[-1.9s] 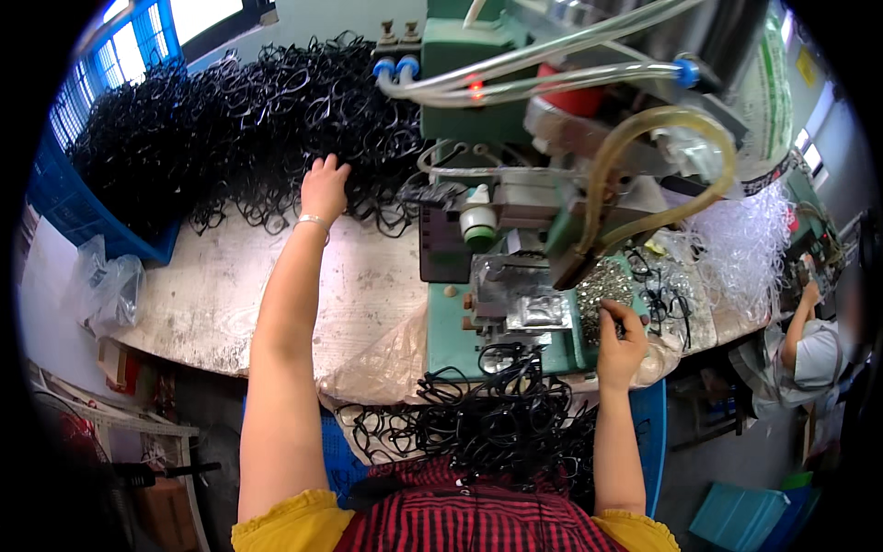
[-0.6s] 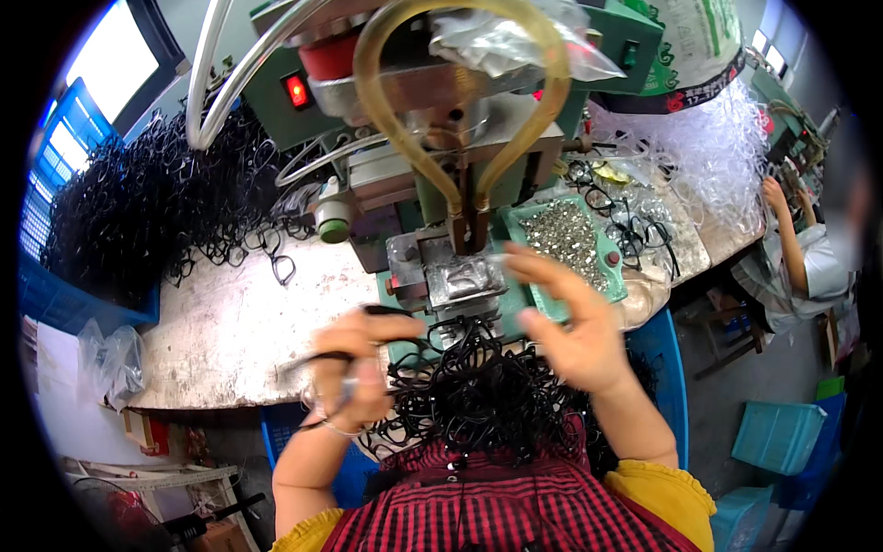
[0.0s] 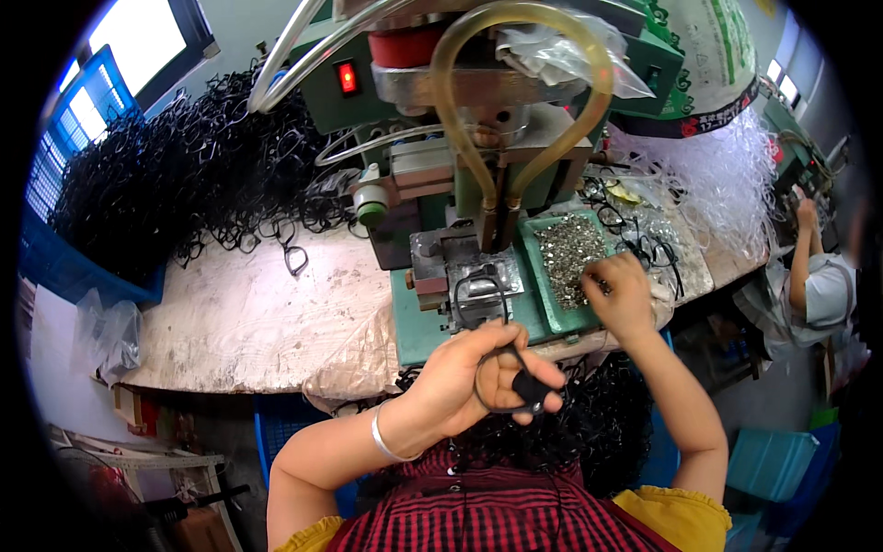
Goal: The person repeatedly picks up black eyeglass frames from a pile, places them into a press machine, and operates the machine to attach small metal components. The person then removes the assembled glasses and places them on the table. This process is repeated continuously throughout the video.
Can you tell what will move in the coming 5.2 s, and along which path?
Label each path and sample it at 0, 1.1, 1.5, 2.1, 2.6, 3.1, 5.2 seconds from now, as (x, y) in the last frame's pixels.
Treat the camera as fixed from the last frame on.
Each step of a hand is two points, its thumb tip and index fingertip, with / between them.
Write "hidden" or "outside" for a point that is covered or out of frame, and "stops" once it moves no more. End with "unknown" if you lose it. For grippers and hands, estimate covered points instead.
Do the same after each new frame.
left hand: (505, 320)/(525, 340) (370, 253)/(359, 229) (307, 271)/(300, 257) (394, 269)/(385, 253) (392, 267)/(388, 246) stops
right hand: (589, 276)/(593, 273) (589, 267)/(590, 256) (619, 320)/(620, 311) (512, 264)/(539, 220) (516, 290)/(538, 220) (559, 247)/(558, 239) (601, 248)/(595, 244)

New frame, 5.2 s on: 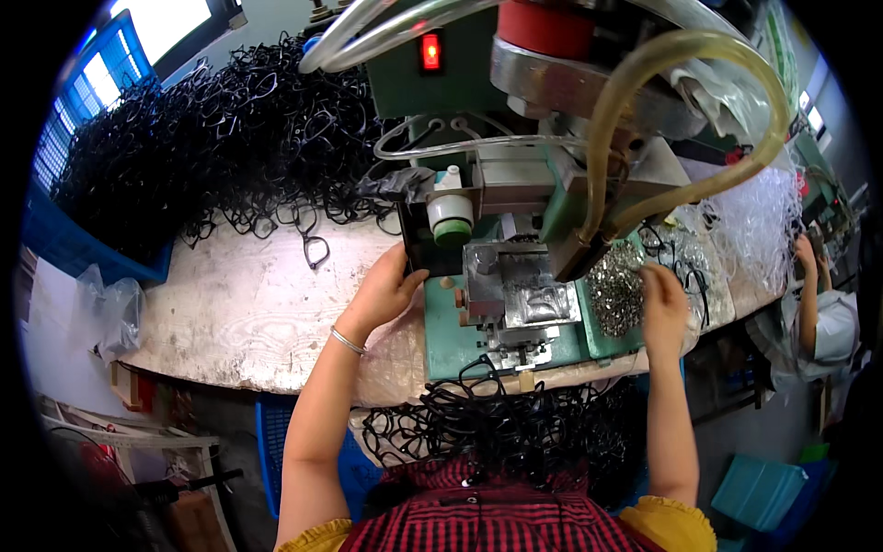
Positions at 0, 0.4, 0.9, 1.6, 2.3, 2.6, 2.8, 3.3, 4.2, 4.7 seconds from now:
black eyeglass frame: (312, 237) (312, 237) (313, 222) (540, 391) (552, 373) (555, 376) (555, 376) (555, 376) hidden hidden
black eyeglass frame: hidden hidden hidden (372, 327) (372, 327) (372, 327) (372, 327) (371, 326) (512, 416) (553, 372)
left hand: (424, 271)/(424, 245) (430, 270)/(422, 248) (327, 203)/(310, 199) (519, 403)/(548, 397) (511, 379)/(529, 361) (407, 219)/(393, 195) (406, 196)/(399, 185) (367, 351)/(377, 330) (499, 367)/(506, 375) (568, 347)/(574, 368)
right hand: (644, 273)/(639, 267) (634, 290)/(636, 281) (649, 306)/(649, 294) (633, 282)/(634, 269) (614, 279)/(615, 270) (628, 291)/(628, 280) (628, 293)/(630, 282) (642, 336)/(643, 324) (590, 320)/(603, 274) (643, 281)/(642, 274)

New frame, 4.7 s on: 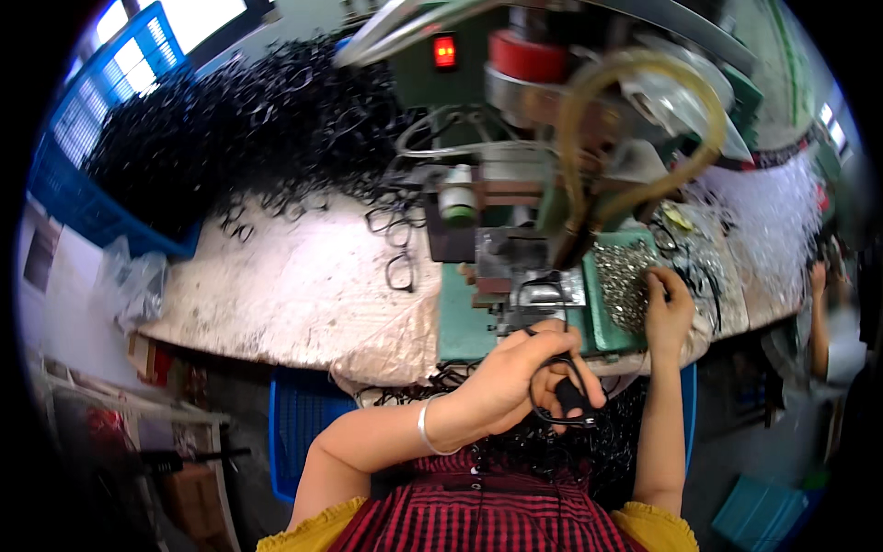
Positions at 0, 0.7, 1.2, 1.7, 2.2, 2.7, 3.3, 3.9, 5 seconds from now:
black eyeglass frame: (400, 255) (400, 255) (400, 255) (337, 266) (485, 375) (551, 352) (552, 358) (552, 358) hidden
black eyeglass frame: hidden hidden hidden (397, 227) (397, 227) (397, 227) (391, 227) (346, 257) (531, 384)
left hand: (569, 331)/(574, 352) (420, 198)/(416, 183) (365, 232)/(367, 214) (341, 250)/(361, 253) (488, 326)/(498, 343) (568, 331)/(577, 355) (386, 239)/(385, 215) (338, 282)/(336, 280) (537, 351)/(542, 377)
right hand: (652, 280)/(651, 273) (636, 272)/(638, 258) (661, 333)/(661, 322) (571, 275)/(599, 236) (597, 312)/(606, 273) (625, 291)/(631, 284) (638, 271)/(641, 261) (663, 350)/(668, 342) (630, 299)/(638, 282)

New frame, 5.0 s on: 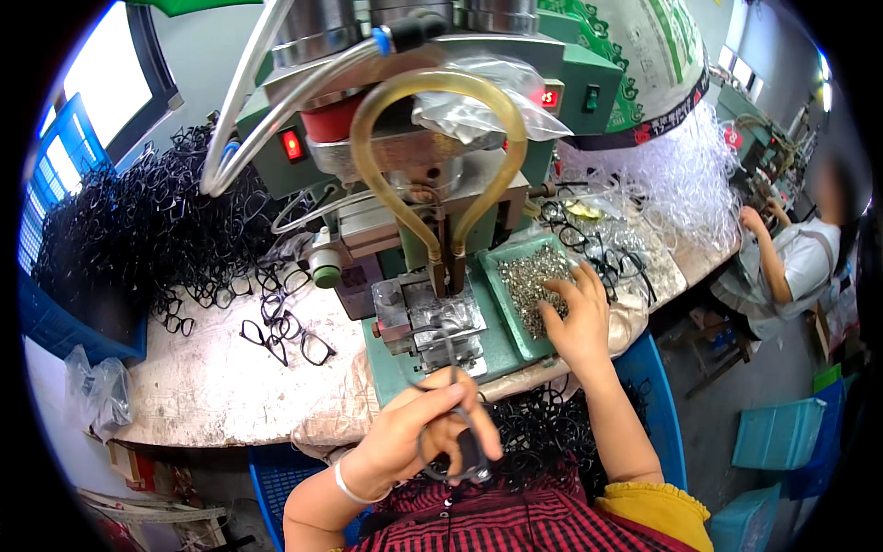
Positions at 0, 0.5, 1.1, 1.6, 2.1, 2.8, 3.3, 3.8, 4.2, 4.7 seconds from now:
black eyeglass frame: (450, 407) (457, 376) (462, 381) (462, 381) (462, 381) hidden hidden hidden hidden hidden
black eyeglass frame: (263, 341) (263, 341) (263, 341) (270, 357) (312, 340) (464, 376) (477, 369) (459, 377) stops
left hand: (448, 378)/(462, 399) (466, 354)/(482, 376) (304, 482)/(294, 444) (264, 337)/(265, 350) (293, 346)/(299, 337) (456, 399)/(475, 384) (464, 394)/(477, 381) (291, 337)/(298, 321) (270, 290)/(271, 282) (292, 309)/(294, 312)
right hand: (545, 303)/(549, 285) (544, 286)/(547, 282) (538, 292)/(540, 285) (580, 326)/(582, 319) (467, 304)/(478, 277) (568, 331)/(576, 320) (537, 300)/(540, 286) (530, 284)/(529, 278) (549, 299)/(548, 289) (481, 294)/(483, 280)

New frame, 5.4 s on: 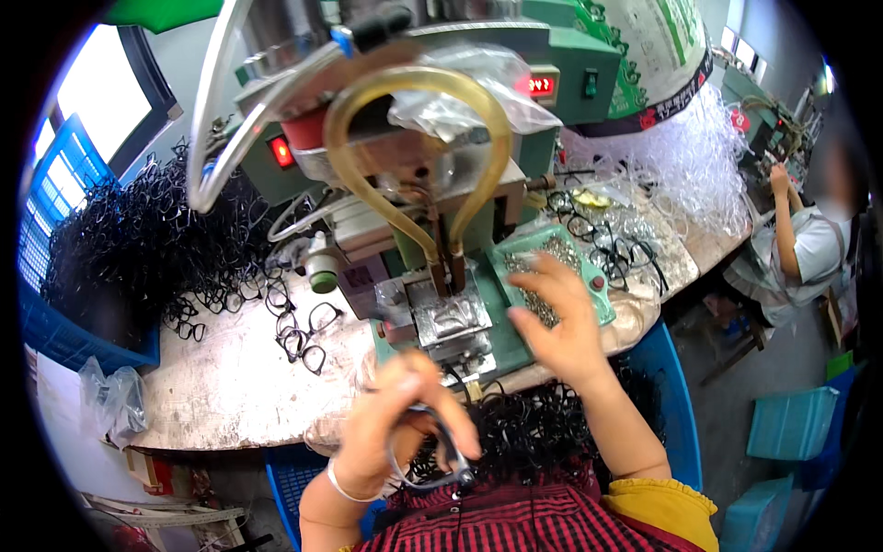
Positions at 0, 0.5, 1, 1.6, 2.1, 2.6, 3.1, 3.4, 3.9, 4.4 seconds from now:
black eyeglass frame: (430, 421) (466, 378) (473, 377) (473, 377) (473, 377) hidden hidden hidden hidden hidden
black eyeglass frame: (309, 328) (309, 328) (309, 328) (309, 328) (285, 339) (305, 315) (470, 373) stops
left hand: (405, 364)/(425, 381) (473, 345)/(487, 370) (310, 334)/(294, 332) (304, 287)/(287, 300) (271, 326)/(283, 334) (310, 327)/(318, 305) (474, 392)/(484, 375) (456, 390)/(463, 372) (367, 283)/(335, 266) (296, 333)/(292, 340)
right hand: (523, 316)/(524, 281) (542, 289)/(546, 286) (570, 265)/(567, 258) (605, 324)/(605, 316) (476, 294)/(489, 263) (466, 311)/(480, 261) (564, 286)/(568, 280) (558, 277)/(563, 272) (554, 281)/(553, 272) (583, 316)/(584, 308)

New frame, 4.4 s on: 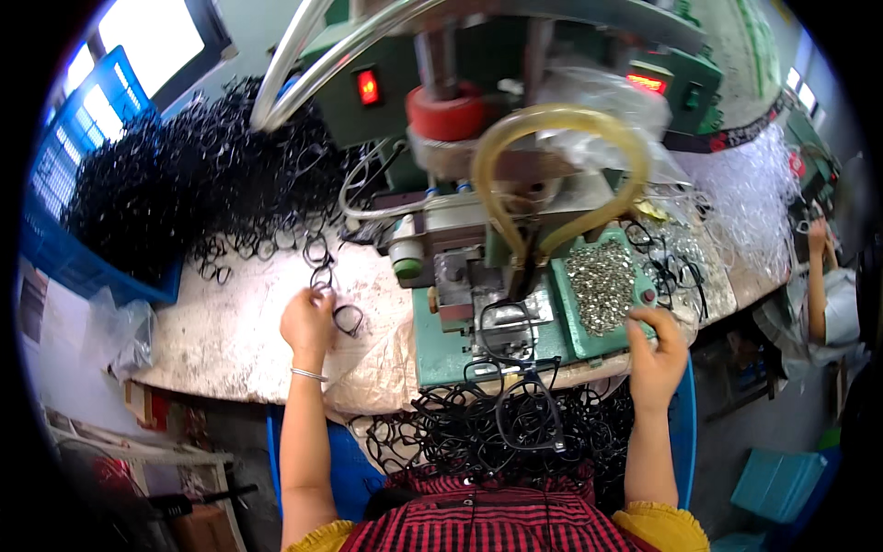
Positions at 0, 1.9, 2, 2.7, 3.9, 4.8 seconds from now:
black eyeglass frame: (334, 309) (534, 369) (534, 369) (534, 369) hidden hidden
black eyeglass frame: (319, 261) (319, 261) (319, 261) (331, 267) (513, 374) (516, 372)
left hand: (325, 294)/(319, 301) (411, 288)/(366, 258) (408, 267)/(355, 238) (321, 277)/(331, 267) (528, 347)/(535, 369) (412, 262)/(361, 219)
right hand: (631, 326)/(633, 318) (627, 280)/(625, 270) (624, 277)/(623, 267) (615, 322)/(619, 314) (607, 298)/(614, 289) (602, 286)/(602, 277)

